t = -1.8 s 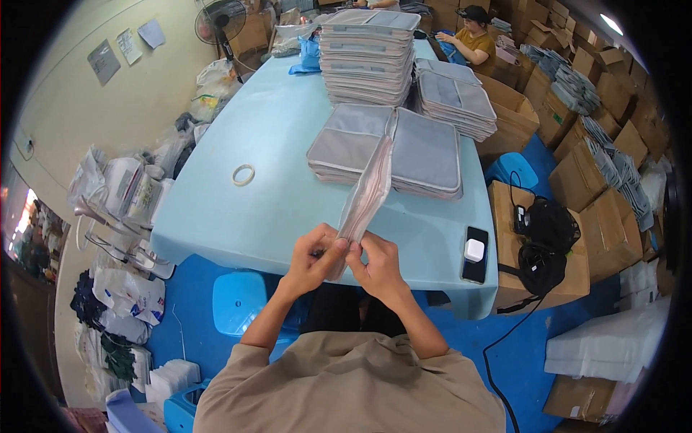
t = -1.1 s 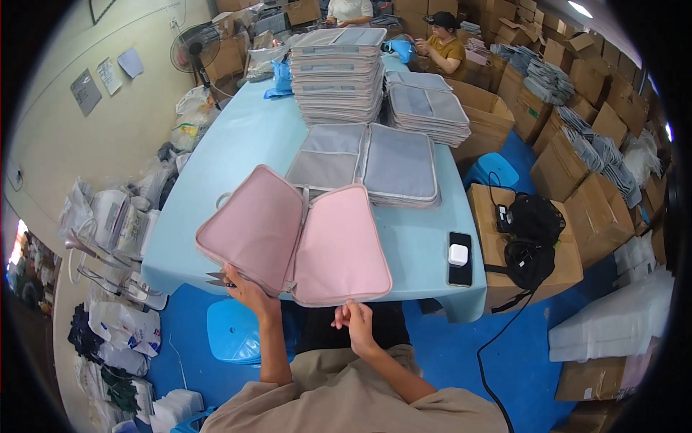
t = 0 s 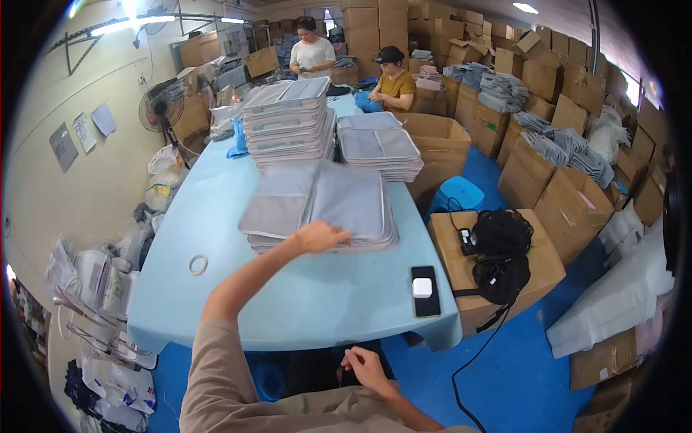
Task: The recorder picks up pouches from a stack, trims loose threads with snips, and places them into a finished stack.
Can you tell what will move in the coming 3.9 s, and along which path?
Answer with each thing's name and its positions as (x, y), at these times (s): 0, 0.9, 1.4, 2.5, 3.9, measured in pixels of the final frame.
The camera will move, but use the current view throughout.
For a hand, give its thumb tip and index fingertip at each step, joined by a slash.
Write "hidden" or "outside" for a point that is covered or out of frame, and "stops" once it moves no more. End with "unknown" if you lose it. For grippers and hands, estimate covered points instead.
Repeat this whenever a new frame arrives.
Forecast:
grey zip pouch with pink lining: (288, 93) (288, 93) (308, 91) (297, 241) (297, 261)
thread snips: hidden (265, 259) (287, 257) (239, 254) (282, 308)
left hand: (337, 242)/(342, 238) (272, 253)/(267, 257) (292, 257)/(284, 254) (246, 248)/(246, 256) (285, 311)/(279, 307)
right hand: (345, 351)/(344, 362) (315, 134)/(316, 147) (350, 86)/(359, 92) (372, 244)/(369, 250) (304, 295)/(302, 290)

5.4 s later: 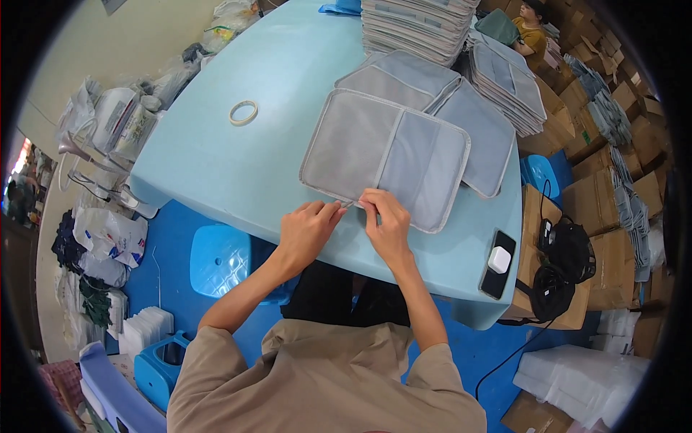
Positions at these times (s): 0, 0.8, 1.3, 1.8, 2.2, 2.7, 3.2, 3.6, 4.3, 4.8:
grey zip pouch with pink lining: (386, 158) (387, 159) (387, 159) (381, 172) (362, 218) stops
thread snips: (342, 206) (317, 208) (314, 215) (330, 222) (302, 262) (288, 276) (305, 269) (309, 267) (301, 275) (308, 274)
left hand: (342, 212)/(336, 208) (318, 210)/(317, 205) (312, 210)/(306, 201) (316, 224)/(330, 210) (294, 261)/(308, 248) (300, 276)/(293, 266) (313, 276)/(304, 264) (318, 273)/(309, 263) (308, 280)/(300, 271) (314, 280)/(306, 268)
right hand: (366, 200)/(367, 200) (377, 229)/(381, 231) (372, 281)/(377, 276) (360, 276)/(360, 275) (331, 297)/(328, 290) (332, 258)/(316, 254) (332, 269)/(323, 268) (334, 270)/(325, 267) (334, 276)/(327, 273) (335, 267)/(333, 264)

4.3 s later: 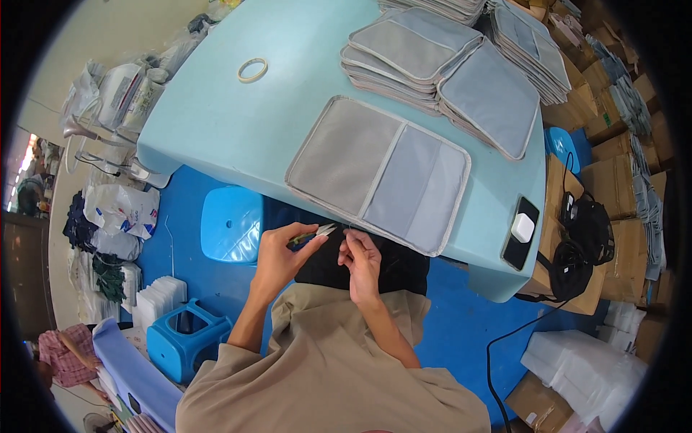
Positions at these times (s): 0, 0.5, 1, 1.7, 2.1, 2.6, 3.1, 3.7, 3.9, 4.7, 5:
grey zip pouch with pink lining: (381, 173) (381, 173) (381, 174) (381, 174) (381, 174) (378, 173) (377, 176) (400, 178) (428, 159) (362, 154) (362, 156)
thread snips: (315, 234) (322, 234) (332, 234) (335, 233) (325, 235) (314, 215) (315, 219) (309, 208) (278, 194) (280, 213) (285, 200)
left hand: (322, 239)/(314, 230) (328, 240)/(320, 227) (342, 238)/(333, 229) (344, 237)/(336, 228) (333, 240)/(324, 229) (317, 218)/(311, 209) (320, 223)/(313, 210) (329, 202)/(320, 196) (311, 192)/(313, 200) (273, 210)/(291, 207) (282, 197)/(284, 193)
right hand: (349, 236)/(343, 233) (351, 226)/(349, 223) (353, 235)/(354, 226) (354, 235)/(354, 225) (352, 238)/(353, 228) (346, 225)/(343, 220) (354, 233)/(354, 226) (377, 231)/(373, 231) (366, 209)/(364, 209) (325, 202)/(322, 184) (324, 194)/(327, 190)

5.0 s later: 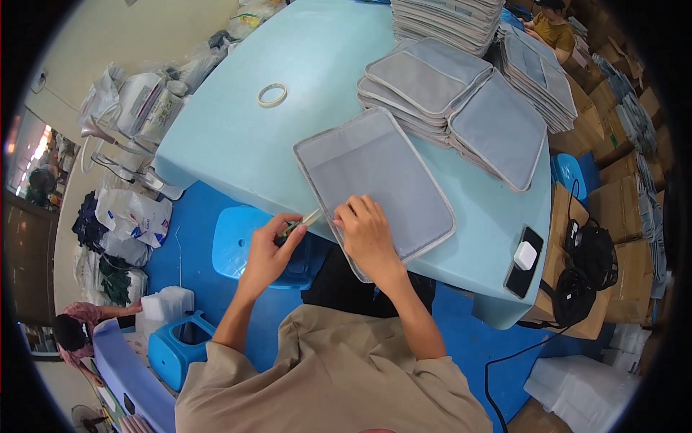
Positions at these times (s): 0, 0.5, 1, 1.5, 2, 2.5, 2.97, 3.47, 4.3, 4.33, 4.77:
thread snips: (299, 225) (310, 219) (310, 218) (311, 219) (303, 222) (299, 222) (311, 223) stops
left hand: (297, 222)/(299, 218) (313, 224)/(305, 216) (310, 224)/(305, 216) (312, 224)/(304, 218) (308, 227)/(301, 220) (303, 230)/(294, 220) (316, 230)/(306, 221) (319, 233)/(309, 222) (314, 228)/(306, 219) stops
right hand: (337, 221)/(341, 218) (339, 211)/(342, 211) (337, 212)/(339, 211) (336, 212)/(338, 212) (341, 224)/(341, 214) (337, 220)/(328, 210) (346, 217)/(338, 202) (342, 218)/(340, 212) stops

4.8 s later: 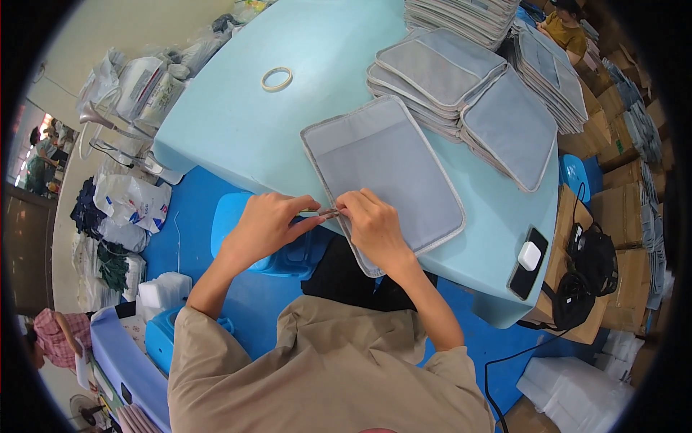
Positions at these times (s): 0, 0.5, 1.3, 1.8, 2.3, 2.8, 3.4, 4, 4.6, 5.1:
thread snips: (319, 213) (318, 215) (287, 198) (312, 205) (314, 207) (316, 205) (309, 193) (309, 195) (306, 195) (314, 208)
left hand: (319, 220)/(313, 210) (320, 219)/(314, 212) (311, 195)/(306, 197) (329, 209)/(332, 214) (332, 210)/(334, 216) (334, 209)/(334, 216) (330, 198)/(328, 201) (328, 201)/(330, 203) (323, 197)/(322, 194) (319, 211)/(311, 203)
right hand: (348, 213)/(344, 207) (348, 212)/(346, 210) (345, 216)/(346, 209) (343, 214)/(341, 212) (351, 211)/(353, 204) (360, 213)/(361, 202) (345, 218)/(348, 208) (343, 206)/(339, 205) (346, 201)/(342, 199) (348, 197)/(349, 194)

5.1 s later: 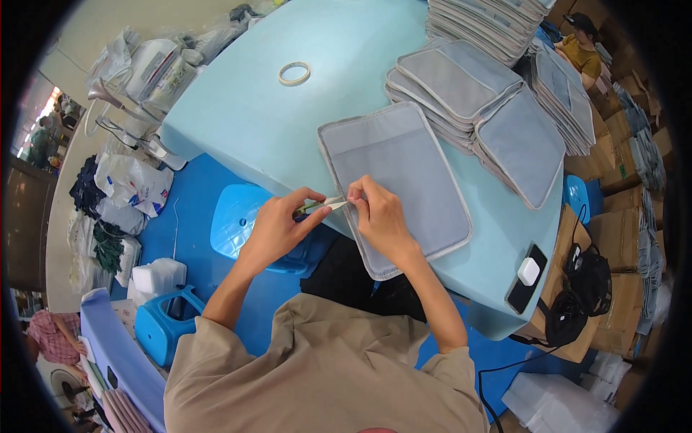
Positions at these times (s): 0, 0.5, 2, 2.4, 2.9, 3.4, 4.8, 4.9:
thread snips: (323, 206) (326, 210) (327, 208) (328, 214) (322, 205) (300, 195) (319, 217) (323, 219)
left hand: (328, 209)/(321, 201) (324, 220)/(321, 209) (330, 219)/(322, 207) (330, 223)/(322, 211) (324, 215)/(317, 204) (306, 195)/(301, 190) (323, 221)/(319, 210) (324, 224)/(321, 213)
right hand: (358, 198)/(359, 196) (356, 205)/(355, 187) (362, 194)/(366, 190) (361, 194)/(366, 193) (354, 210)/(356, 202) (355, 209)/(351, 208) (348, 224)/(355, 181) (347, 223)/(355, 181)

